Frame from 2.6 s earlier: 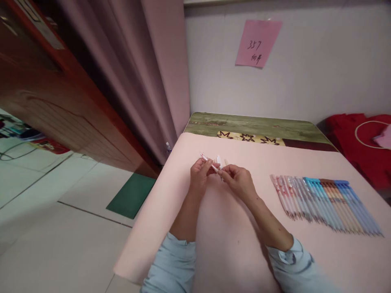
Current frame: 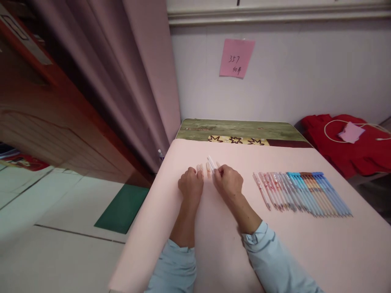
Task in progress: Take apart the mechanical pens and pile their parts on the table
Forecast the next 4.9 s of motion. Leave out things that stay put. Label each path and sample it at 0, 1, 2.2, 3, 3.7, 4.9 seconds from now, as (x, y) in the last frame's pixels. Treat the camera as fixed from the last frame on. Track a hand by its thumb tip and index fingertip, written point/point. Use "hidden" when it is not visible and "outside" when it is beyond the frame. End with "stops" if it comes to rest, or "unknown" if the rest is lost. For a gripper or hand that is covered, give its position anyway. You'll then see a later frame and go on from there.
patterned pen barrel: (197, 169) (192, 164) (200, 165) (188, 162) (189, 160) (202, 161)
white ink refill: (212, 164) (211, 170) (211, 172) (199, 164) (206, 164) (212, 166)
pale pink pen grip: (230, 170) (230, 170) (230, 170) (229, 168) (224, 171) (219, 170)
left hand: (199, 172)/(197, 174) (194, 164)/(195, 165) (204, 166)/(204, 167) (191, 162)/(193, 162) (196, 159)/(196, 162) (209, 163)/(209, 164)
right hand: (219, 171)/(219, 175) (221, 181)/(222, 185) (221, 180)/(221, 181) (235, 174)/(234, 173) (230, 174)/(229, 173) (226, 172)/(224, 174)

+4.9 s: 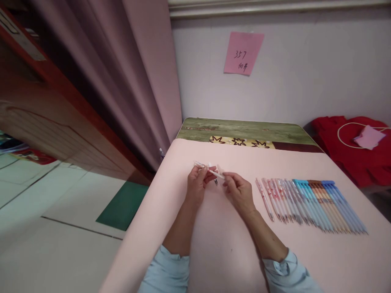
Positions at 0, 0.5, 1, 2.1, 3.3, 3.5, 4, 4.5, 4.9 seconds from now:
patterned pen barrel: (200, 165) (201, 166) (203, 166) (210, 166) (264, 184) (263, 185) stops
patterned pen barrel: hidden hidden hidden hidden (201, 175) (201, 175) (199, 172) (190, 159) (189, 162)
pale pink pen grip: (219, 175) (219, 176) (217, 176) (218, 177) hidden hidden (265, 207) stops
left hand: (207, 167)/(208, 168) (208, 168)/(208, 168) (209, 168)/(209, 169) (217, 172)/(214, 173) (188, 169)/(188, 170) (193, 172)/(192, 172) (198, 177)/(198, 176) (191, 163)/(191, 161) (191, 164)/(192, 161)
right hand: (225, 178)/(224, 180) (224, 179)/(222, 184) (222, 180)/(223, 182) (220, 180)/(221, 182) (268, 194)/(271, 197) (251, 189)/(254, 190) (227, 175)/(226, 177) (225, 172)/(226, 174) (217, 179)/(219, 181)

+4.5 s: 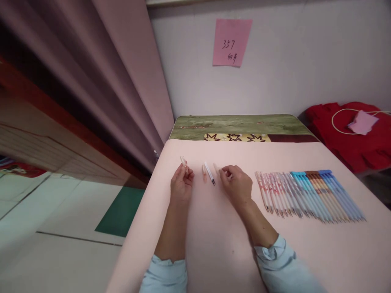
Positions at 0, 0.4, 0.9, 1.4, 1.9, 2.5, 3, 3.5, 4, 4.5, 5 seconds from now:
patterned pen barrel: (184, 162) (183, 165) (185, 166) (181, 168) (180, 167) (183, 168) (176, 169) (179, 167) (177, 168) (178, 168) (180, 168)
white ink refill: hidden (208, 170) (210, 171) (210, 172) (201, 171) (199, 171) (188, 166) (194, 167) stops
pale pink pen grip: hidden hidden hidden hidden hidden hidden (221, 172) (226, 170) (215, 172) (214, 172) (209, 172)
left hand: (186, 166)/(186, 163) (186, 167)/(187, 164) (189, 167)/(188, 165) (185, 167)/(186, 168) (185, 167)/(185, 166) (191, 168)/(192, 169) (180, 167)/(181, 166) (184, 166)/(186, 167) (185, 166)/(187, 168) (186, 166)/(188, 168) (189, 166)/(190, 168)
right hand: (222, 172)/(223, 173) (214, 179)/(216, 181) (216, 180)/(217, 184) (215, 178)/(215, 180) (210, 177)/(211, 176) (210, 174)/(214, 168) (228, 171)/(231, 174) (227, 173)/(231, 177) (219, 176)/(218, 175) (220, 175)/(219, 175) (211, 176)/(212, 173)

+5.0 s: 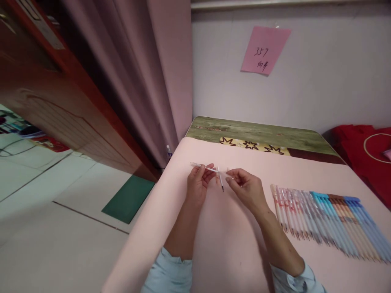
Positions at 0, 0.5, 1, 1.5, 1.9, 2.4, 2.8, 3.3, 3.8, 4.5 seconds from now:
patterned pen barrel: (197, 165) (201, 164) (200, 165) (201, 165) (202, 165) (201, 164) (203, 164) (205, 167) (213, 165) (270, 190)
pale pink pen grip: (225, 174) (218, 174) (217, 174) (219, 175) (218, 175) (217, 176) (216, 176) (215, 179) (219, 178) hidden
left hand: (206, 164)/(206, 166) (208, 166)/(208, 167) (208, 166)/(208, 168) (209, 166)/(209, 168) (209, 166)/(208, 169) (209, 166)/(210, 169) (210, 167)/(210, 170) (212, 168)/(209, 172) (221, 171)/(215, 173) (214, 173)/(211, 172)
right hand: (228, 179)/(228, 175) (227, 175)/(226, 186) (225, 176)/(226, 185) (225, 175)/(225, 187) (224, 176)/(222, 186) (222, 177)/(223, 183) (222, 178)/(221, 188) (219, 181)/(220, 185) (220, 182)/(221, 182) (278, 209)/(279, 214)

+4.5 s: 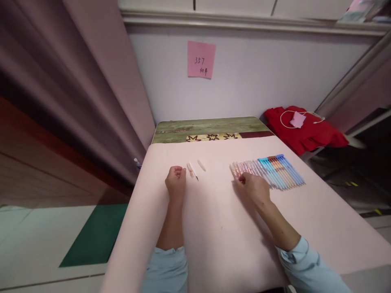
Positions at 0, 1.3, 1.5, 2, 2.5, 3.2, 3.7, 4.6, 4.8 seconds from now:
patterned pen barrel: (190, 170) (186, 168) (188, 170) (183, 167) (175, 165) (163, 172) (164, 172) (187, 172) (186, 172)
white ink refill: (194, 171) (192, 168) (193, 169) (197, 171) (197, 171) (193, 171) (195, 174) (209, 149) (210, 149)
pale pink pen grip: (202, 165) (202, 165) (202, 165) (200, 165) (198, 162) (178, 168) (177, 170) (200, 174) (201, 175)
left hand: (185, 169)/(183, 170) (192, 172)/(189, 169) (192, 174)/(190, 168) (184, 173)/(183, 169) (183, 166)/(181, 167) (169, 163)/(170, 168) (170, 163)/(176, 168) (202, 171)/(203, 170) (202, 170)/(203, 170)
right hand: (239, 179)/(241, 183) (198, 175)/(200, 178) (200, 175)/(202, 178) (204, 166)/(207, 166) (200, 163)/(201, 167) (200, 174)/(202, 179) (202, 179)/(203, 182) (207, 153)/(207, 152) (208, 153)/(208, 152)

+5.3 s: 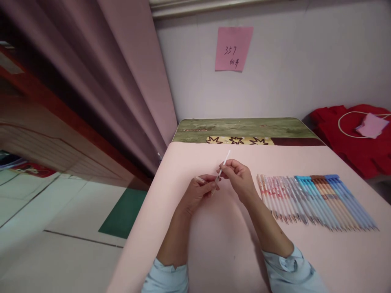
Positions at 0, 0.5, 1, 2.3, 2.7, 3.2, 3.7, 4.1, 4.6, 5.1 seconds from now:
patterned pen barrel: (200, 180) (188, 175) (190, 174) (185, 167) (183, 167) (184, 166) (185, 167) (186, 168) (188, 168) (189, 166)
white ink refill: (225, 162) (197, 162) (204, 161) hidden hidden hidden hidden hidden hidden hidden
pale pink pen grip: (216, 183) (204, 175) (209, 173) (201, 174) (202, 177) stops
left hand: (218, 182)/(220, 181) (205, 173)/(205, 172) (202, 173)/(199, 168) (194, 169)/(194, 169) (191, 169)/(191, 170) (191, 169)/(192, 170) (193, 169)/(194, 170) (194, 170)/(195, 171) stops
right hand: (222, 165)/(221, 169) (215, 171)/(213, 169) (209, 177)/(211, 175) (207, 177)/(209, 181) (201, 182)/(207, 178) (203, 181)/(207, 181) (207, 175)/(206, 185) (207, 176)/(206, 187) (207, 175)/(205, 186) (205, 177)/(204, 188)

